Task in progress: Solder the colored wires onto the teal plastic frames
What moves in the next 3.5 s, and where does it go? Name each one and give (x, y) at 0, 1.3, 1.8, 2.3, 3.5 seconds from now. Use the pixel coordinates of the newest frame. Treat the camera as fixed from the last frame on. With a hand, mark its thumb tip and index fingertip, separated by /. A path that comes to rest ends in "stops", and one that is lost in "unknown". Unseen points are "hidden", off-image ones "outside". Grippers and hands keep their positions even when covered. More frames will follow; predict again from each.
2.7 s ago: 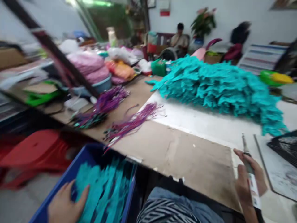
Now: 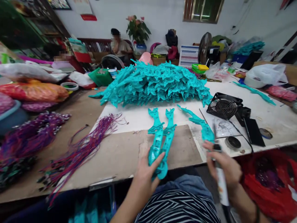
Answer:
white-handled soldering iron: hidden (193, 146) (187, 140) (187, 140) (187, 144)
teal plastic frame: (157, 136) (163, 130) (159, 129) stops
teal plastic frame: (169, 135) (181, 128) (177, 126) stops
teal plastic frame: hidden hidden hidden (84, 52) (143, 131)
left hand: (157, 173)/(164, 154) (184, 173)/(177, 146) (116, 102)/(105, 90) (91, 85)/(95, 87) (154, 144)/(147, 135)

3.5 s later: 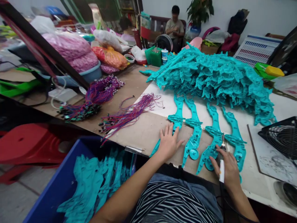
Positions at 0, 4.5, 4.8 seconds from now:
left hand: (183, 140)/(178, 127) (123, 57)/(128, 64) (131, 52)/(131, 54)

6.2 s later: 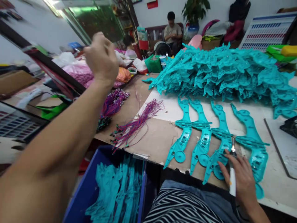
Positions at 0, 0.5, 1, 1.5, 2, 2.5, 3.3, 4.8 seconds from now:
white-handled soldering iron: (232, 168) (233, 167) (261, 167) (189, 120) (175, 117) (175, 118) (174, 119) (176, 122)
teal plastic frame: (254, 144) (254, 144) (251, 140) (243, 142) stops
thin red and purple wire: (136, 94) (131, 95) (129, 81) (147, 102) (155, 116) (159, 119) (162, 122) (158, 123)
left hand: (115, 52)/(115, 52) (107, 49)/(106, 47) (124, 58)/(125, 57) (136, 84)/(139, 87) (147, 115)/(149, 114) (161, 125)/(161, 127) (162, 121)/(159, 123) (156, 122)/(156, 123)
right hand: (219, 160)/(223, 152) (220, 160)/(223, 152) (241, 153)/(244, 141) (172, 117)/(178, 107) (163, 114)/(167, 107) (162, 115)/(168, 107) (165, 118)/(166, 109) (164, 116)/(170, 110)

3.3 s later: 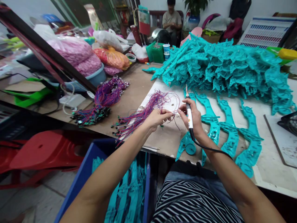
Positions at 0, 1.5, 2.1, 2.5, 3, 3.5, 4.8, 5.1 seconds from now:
white-handled soldering iron: (189, 113) (192, 116) (190, 115) (194, 108) (187, 107) (180, 108) (188, 110) (188, 111)
thin red and purple wire: (175, 115) (173, 116) (171, 115) (165, 98) (158, 83) (157, 73) (165, 113) (159, 114)
left hand: (175, 114)/(172, 116) (172, 114)/(170, 115) (166, 117)/(166, 117) (147, 93)/(146, 92) (138, 65)/(148, 68) (144, 53)/(151, 60) (157, 106)/(157, 109) (140, 102)/(138, 93)
right hand: (179, 111)/(181, 102) (180, 109)/(185, 103) (178, 111)/(183, 104) (180, 104)/(185, 96) (177, 107)/(179, 98) (168, 108)/(173, 99) (174, 106)/(180, 99) (176, 108)/(181, 101)

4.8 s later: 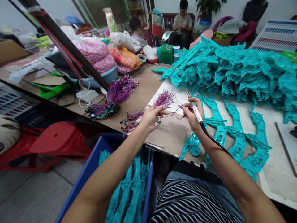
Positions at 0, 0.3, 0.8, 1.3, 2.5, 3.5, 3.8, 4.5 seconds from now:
white-handled soldering iron: (196, 111) (195, 112) (194, 113) (194, 113) (188, 116) (197, 108) (201, 105) (255, 120)
thin red and purple wire: (173, 113) (167, 113) (169, 115) (175, 115) (176, 116) (174, 115) (160, 110) (218, 92)
left hand: (166, 105)/(165, 108) (150, 101)/(149, 92) (161, 107)/(154, 96) (165, 120)/(175, 117) (177, 113)/(179, 110) (159, 117)/(168, 113) (160, 73)/(163, 75) (211, 85)/(212, 69)
right hand: (182, 106)/(188, 100) (183, 108)/(189, 102) (181, 110)/(185, 104) (182, 109)/(186, 103) (177, 114)/(180, 107) (188, 103)/(191, 98) (191, 99)/(194, 95) (221, 119)/(227, 104)

